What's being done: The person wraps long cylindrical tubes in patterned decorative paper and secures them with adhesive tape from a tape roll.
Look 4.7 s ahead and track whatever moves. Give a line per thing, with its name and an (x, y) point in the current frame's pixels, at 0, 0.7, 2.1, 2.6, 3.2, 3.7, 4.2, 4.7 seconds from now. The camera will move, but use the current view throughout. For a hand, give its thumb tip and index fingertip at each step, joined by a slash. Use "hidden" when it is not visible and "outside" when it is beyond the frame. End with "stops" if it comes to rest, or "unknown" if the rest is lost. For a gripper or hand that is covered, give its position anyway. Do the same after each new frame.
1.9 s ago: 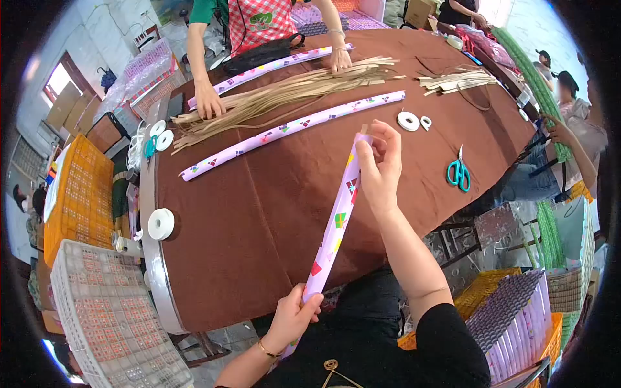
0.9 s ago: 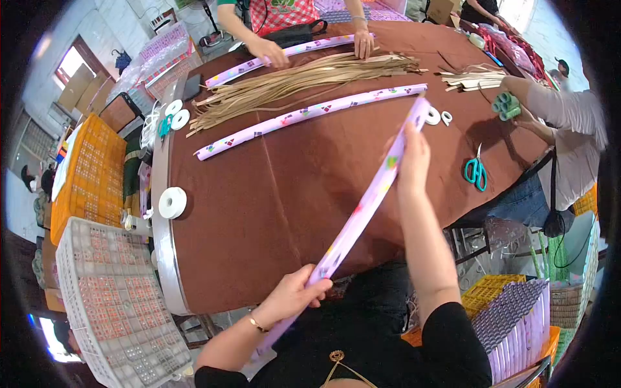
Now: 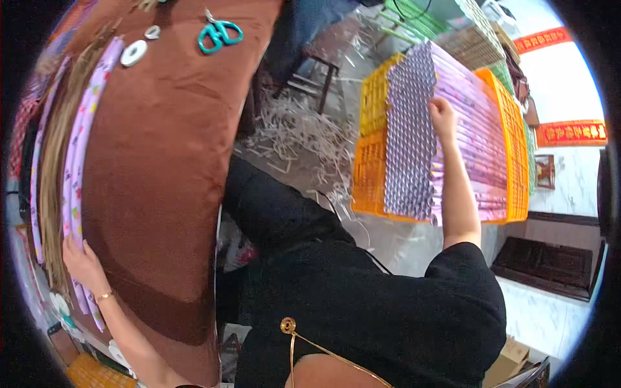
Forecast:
purple gift-print paper roll: (80, 175) (74, 182) (89, 197) stops
purple gift-print paper roll with loose white flap: hidden (468, 192) (81, 336) (130, 314) (151, 319) (148, 278) (162, 265) (151, 272)
left hand: (79, 240)/(66, 231) (88, 253)/(75, 245) outside (178, 353)/(158, 356) (175, 350)/(156, 354) (171, 352)/(153, 351) (164, 347)/(155, 354) (173, 332)/(156, 336)
right hand: (430, 103)/(431, 99) (443, 193)/(439, 186) (118, 372)/(109, 368) (176, 328)/(156, 331) (164, 215)/(145, 190) (175, 85)/(170, 71) (172, 61)/(174, 52) (151, 77)/(154, 68)

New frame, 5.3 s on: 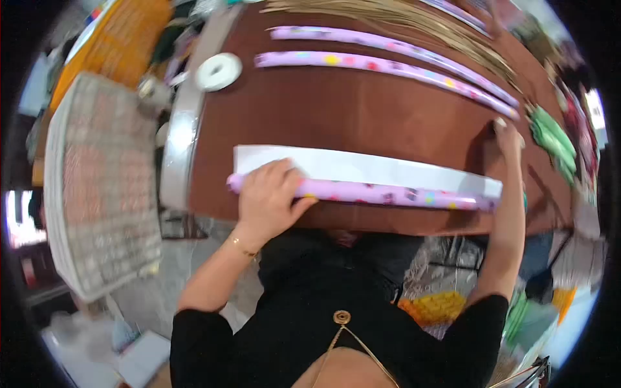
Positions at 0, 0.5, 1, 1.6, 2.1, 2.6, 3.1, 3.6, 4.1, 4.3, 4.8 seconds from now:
purple gift-print paper roll with loose white flap: (378, 192) (347, 197) (324, 192) (324, 192) (300, 178) (292, 178) (289, 176) (287, 174) (289, 175) (288, 176) (293, 180)
white tape roll: (503, 126) (287, 151) (262, 164) (275, 160) (299, 150) (306, 148) stops
left hand: (311, 198)/(297, 173) (313, 206)/(297, 177) (248, 170)/(248, 155) (246, 163)/(244, 162) (246, 156)/(242, 155) (242, 157)/(238, 155) (244, 159)/(238, 156) (243, 157)/(238, 155) (246, 159)/(236, 155) (246, 158)/(235, 155) (261, 173)/(262, 151)
right hand: (494, 118)/(500, 128) (299, 140)/(282, 149) (280, 153)/(284, 171) (277, 179)/(295, 170) (294, 168)/(310, 152) (304, 162)/(312, 149) (301, 165)/(311, 150) (303, 165)/(312, 150) (303, 164)/(310, 149) stops

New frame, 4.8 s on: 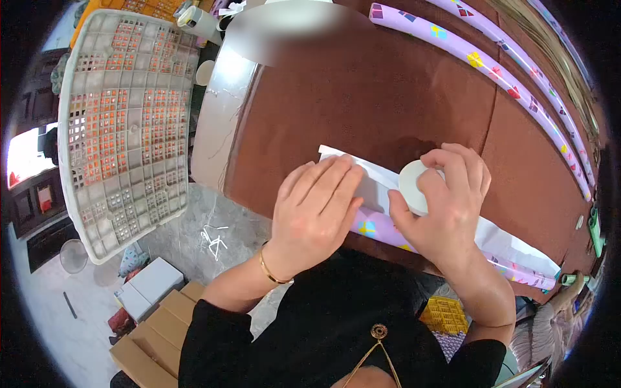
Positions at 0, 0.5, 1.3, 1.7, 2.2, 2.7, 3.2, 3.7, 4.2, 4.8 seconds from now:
purple gift-print paper roll with loose white flap: (393, 231) (434, 237) (441, 234) (440, 235) (438, 239) (436, 243) (448, 246) (461, 248) (455, 253) (445, 253)
white tape roll: (419, 186) (473, 204) (473, 206) (469, 204) (464, 204) (463, 204) (503, 227) (527, 255) (521, 257) (514, 255)
left hand: (347, 195)/(356, 167) (352, 201)/(353, 165) stops
right hand: (404, 193)/(423, 181) (463, 210)/(480, 205) (452, 206)/(477, 211) (452, 205)/(474, 208) (449, 203)/(471, 205) (446, 202)/(472, 203) (497, 231)/(514, 227) (528, 261)/(537, 261) (511, 271)/(529, 263) (501, 269)/(522, 264)

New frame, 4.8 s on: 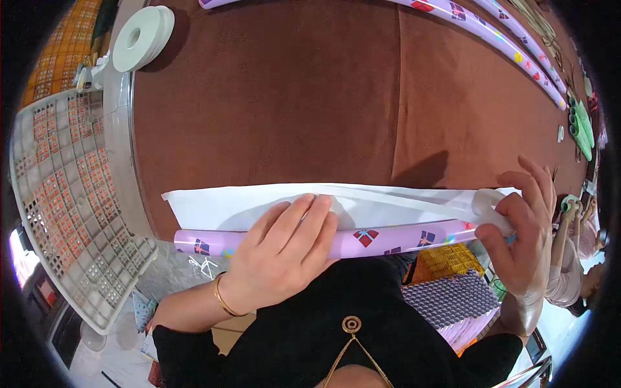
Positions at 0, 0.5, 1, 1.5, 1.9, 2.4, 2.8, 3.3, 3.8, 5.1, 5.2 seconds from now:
white tape roll: (491, 210) (491, 203) (490, 201) (488, 200) (484, 198) (481, 197) (480, 197) (464, 198) (503, 201) (494, 191) (492, 191)
left hand: (324, 255)/(328, 218) (320, 250)/(319, 224) (323, 257)/(320, 224) (326, 256)/(321, 224) (320, 249)/(322, 223) (346, 268)/(344, 200) (349, 258)/(379, 208) (340, 249)/(364, 211) (356, 249)/(384, 210) (362, 246)/(386, 209) (366, 245)/(385, 210)
right hand: (476, 233)/(505, 219) (481, 221)/(501, 209) (479, 216)/(501, 207) (475, 211)/(499, 202) (471, 209)/(495, 198) (468, 207)/(492, 202) (463, 211)/(490, 199) (450, 221)/(469, 192) (491, 209)/(511, 200) (483, 192)/(502, 189) (481, 192)/(500, 188)

